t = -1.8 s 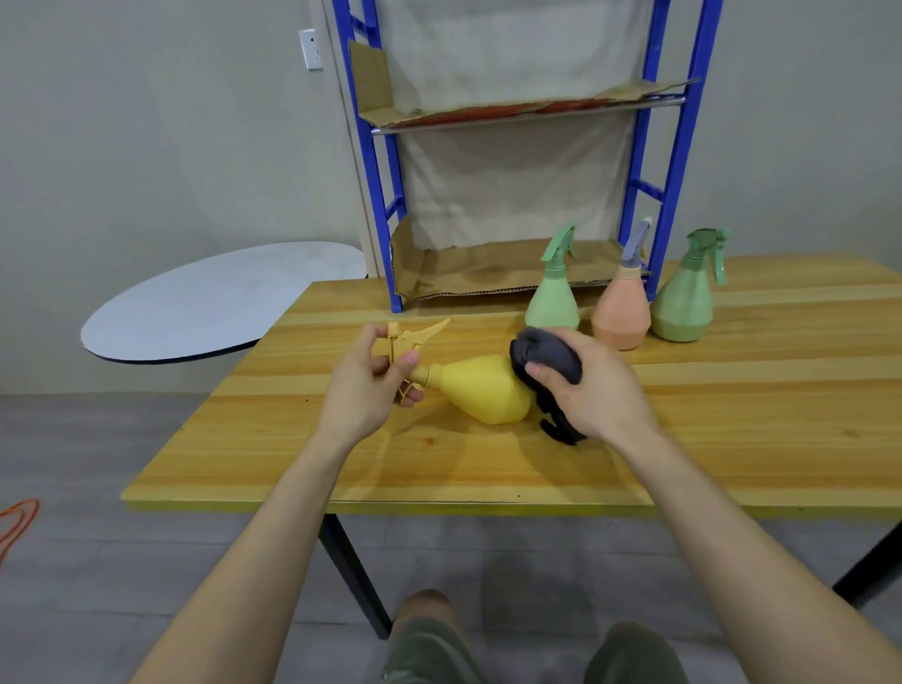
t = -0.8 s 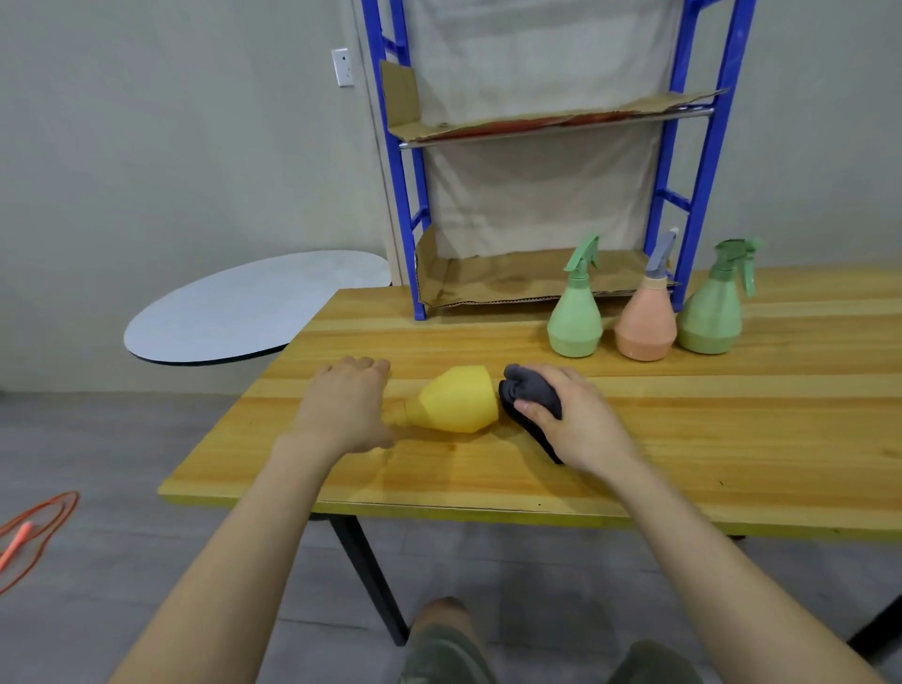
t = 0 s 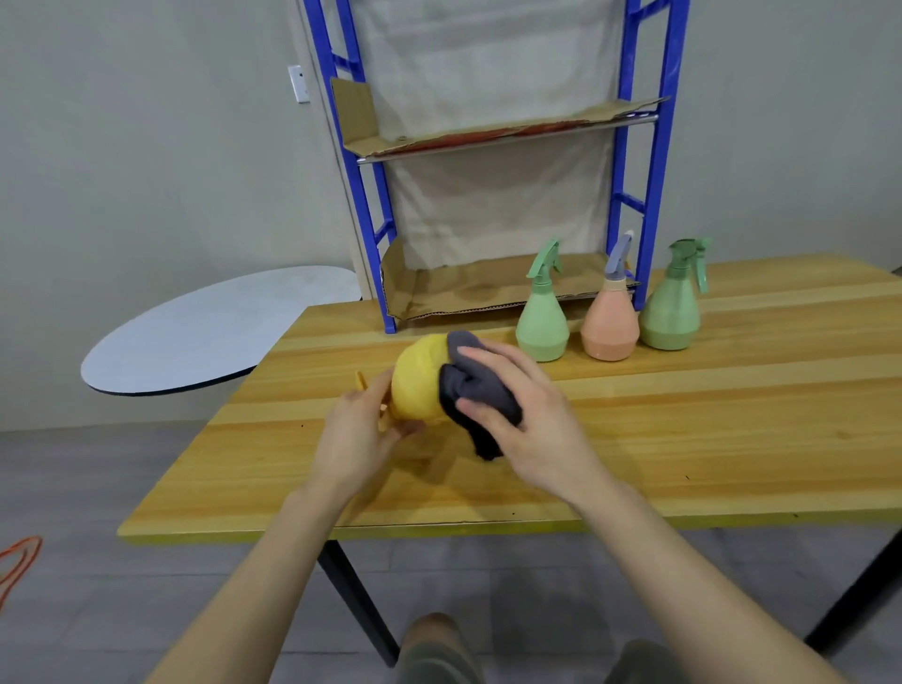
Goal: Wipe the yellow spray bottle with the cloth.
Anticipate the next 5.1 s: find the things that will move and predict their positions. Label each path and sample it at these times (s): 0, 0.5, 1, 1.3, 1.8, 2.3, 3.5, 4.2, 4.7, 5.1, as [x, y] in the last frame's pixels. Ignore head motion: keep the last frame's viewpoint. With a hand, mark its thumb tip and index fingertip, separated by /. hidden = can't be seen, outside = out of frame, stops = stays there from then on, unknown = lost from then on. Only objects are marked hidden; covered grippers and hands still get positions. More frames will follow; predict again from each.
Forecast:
yellow spray bottle: [419, 378] [410, 389] [434, 406] [436, 394] [441, 394] [455, 384] [459, 415] [429, 409] [423, 401] [429, 412]
dark gray cloth: [476, 386] [460, 375] [478, 360] [467, 350] [483, 359] [516, 377] [547, 418] [534, 399] [491, 341] [422, 340]
left hand: [423, 421]/[403, 370] [425, 423]/[411, 366] [428, 435]/[418, 382] [438, 424]/[422, 367] [418, 422]/[416, 363] [417, 416]/[422, 359] [442, 417]/[466, 383] [392, 446]/[394, 428] [380, 338]/[371, 322] [375, 338]/[376, 328]
right hand: [464, 397]/[464, 350] [451, 417]/[442, 353] [448, 358]/[463, 325] [455, 343]/[459, 306] [468, 352]/[473, 317] [497, 325]/[495, 337] [536, 423]/[551, 386] [524, 388]/[543, 373] [483, 334]/[489, 301] [413, 353]/[410, 309]

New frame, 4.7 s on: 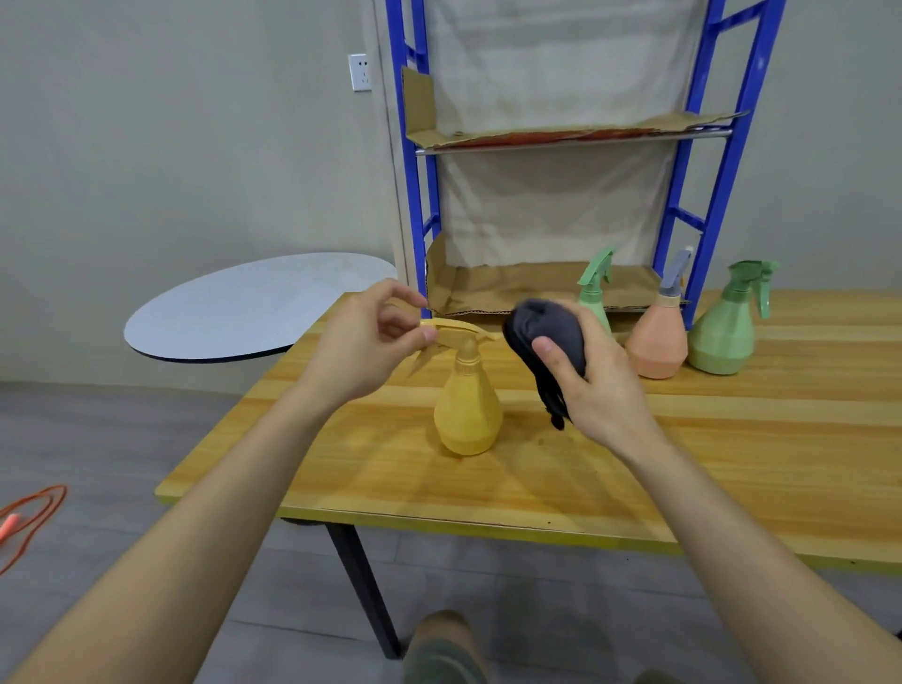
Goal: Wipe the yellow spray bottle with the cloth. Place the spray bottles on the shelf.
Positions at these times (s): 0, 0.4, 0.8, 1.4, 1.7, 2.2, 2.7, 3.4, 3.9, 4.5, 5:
yellow spray bottle: [467, 399] [470, 411] [482, 410] [488, 379] [483, 380] [495, 388] [507, 387] [517, 381] [523, 318] [512, 314] [512, 314]
dark gray cloth: [544, 346] [475, 340] [478, 331] [553, 376] [566, 363] [540, 333] [574, 347] [559, 435] [558, 441] [479, 432] [370, 439]
left hand: [431, 331]/[423, 314] [424, 330]/[426, 320] [434, 326]/[435, 313] [448, 309]/[463, 278] [485, 323]/[485, 309] [501, 328]/[489, 321] [500, 299]/[523, 271] [521, 301]/[499, 293] [540, 261]/[507, 268] [450, 443]/[444, 398] [318, 443]/[355, 403]
right hand: [537, 337]/[546, 305] [462, 349]/[463, 305] [461, 338]/[462, 300] [542, 370]/[548, 341] [562, 354]/[569, 321] [530, 328]/[556, 300] [566, 323]/[591, 305] [568, 439]/[578, 400] [564, 435]/[575, 401] [477, 447]/[486, 400] [355, 445]/[363, 395]

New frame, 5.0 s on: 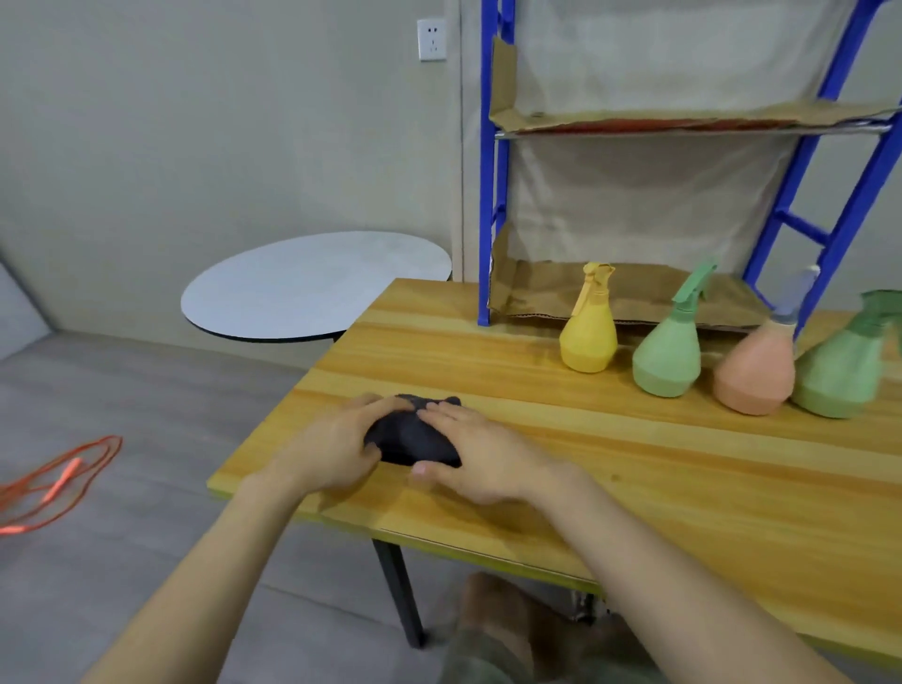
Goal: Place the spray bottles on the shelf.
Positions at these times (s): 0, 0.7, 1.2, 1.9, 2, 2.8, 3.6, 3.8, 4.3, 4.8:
yellow spray bottle: [589, 327] [593, 327] [597, 273] [646, 57] [641, 65] stops
dark gray cloth: [413, 433] [369, 439] [369, 439] [369, 439] [369, 439] [369, 439] hidden hidden hidden hidden
light green spray bottle: [669, 347] [664, 338] [690, 308] [771, 45] [758, 62] [766, 64] stops
pink spray bottle: [758, 361] [758, 361] [758, 361] [758, 361] [758, 361] [758, 361] [626, 264] [598, 259] [597, 270] [601, 267]
darker green spray bottle: [843, 367] [843, 367] [843, 367] [843, 367] [843, 367] [843, 367] [716, 276] [689, 263] [679, 273] [682, 274]
left hand: [372, 448]/[411, 409] [597, 364]/[554, 308] [626, 310]/[575, 266] [681, 82]/[621, 47] [674, 92]/[610, 63] [765, 395]/[717, 337] [654, 297]/[609, 256] [624, 284]/[583, 250] [605, 303]/[571, 262] [637, 163]/[601, 161]
right hand: [412, 460]/[421, 402] [631, 386]/[697, 327] [648, 357]/[710, 316] [724, 91]/[796, 39] [720, 107]/[785, 60] [821, 400]/[890, 381] [682, 303]/[725, 268] [659, 287]/[703, 264] [665, 300]/[710, 278] [826, 138]/[813, 150]

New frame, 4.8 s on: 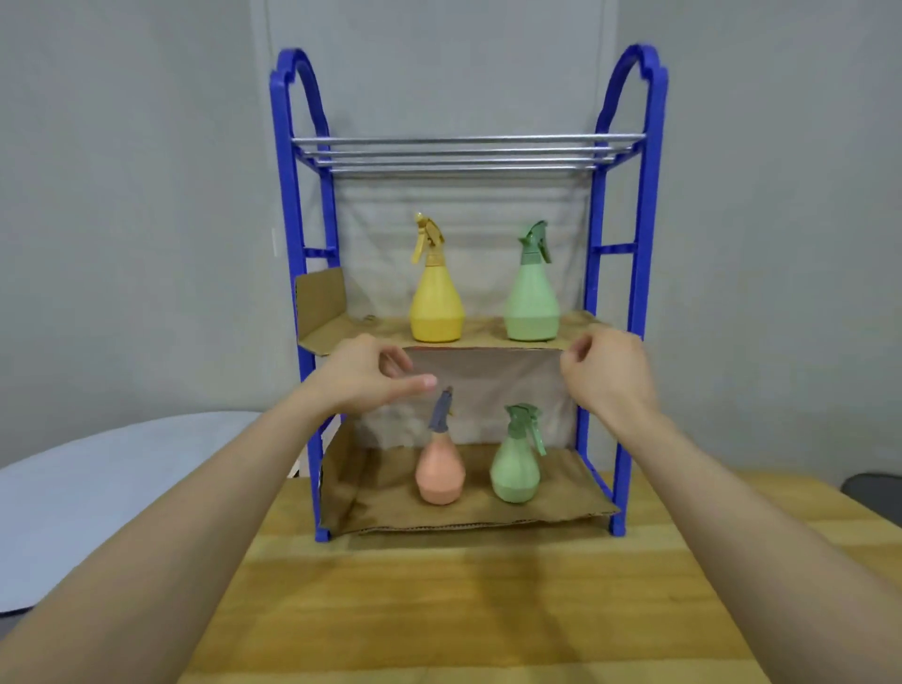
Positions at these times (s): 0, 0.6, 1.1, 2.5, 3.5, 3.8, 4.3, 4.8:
left hand: [436, 382]/[410, 376] [471, 313]/[416, 304] [466, 313]/[418, 288] [459, 314]/[427, 294] [463, 467]/[432, 435] [468, 472]/[436, 447] [464, 479]/[422, 446] [455, 483]/[428, 444]
right hand: [580, 359]/[575, 366] [488, 314]/[551, 282] [497, 312]/[550, 291] [500, 320]/[554, 293] [499, 491]/[522, 451] [488, 485]/[527, 456] [486, 473]/[528, 439] [497, 474]/[535, 443]

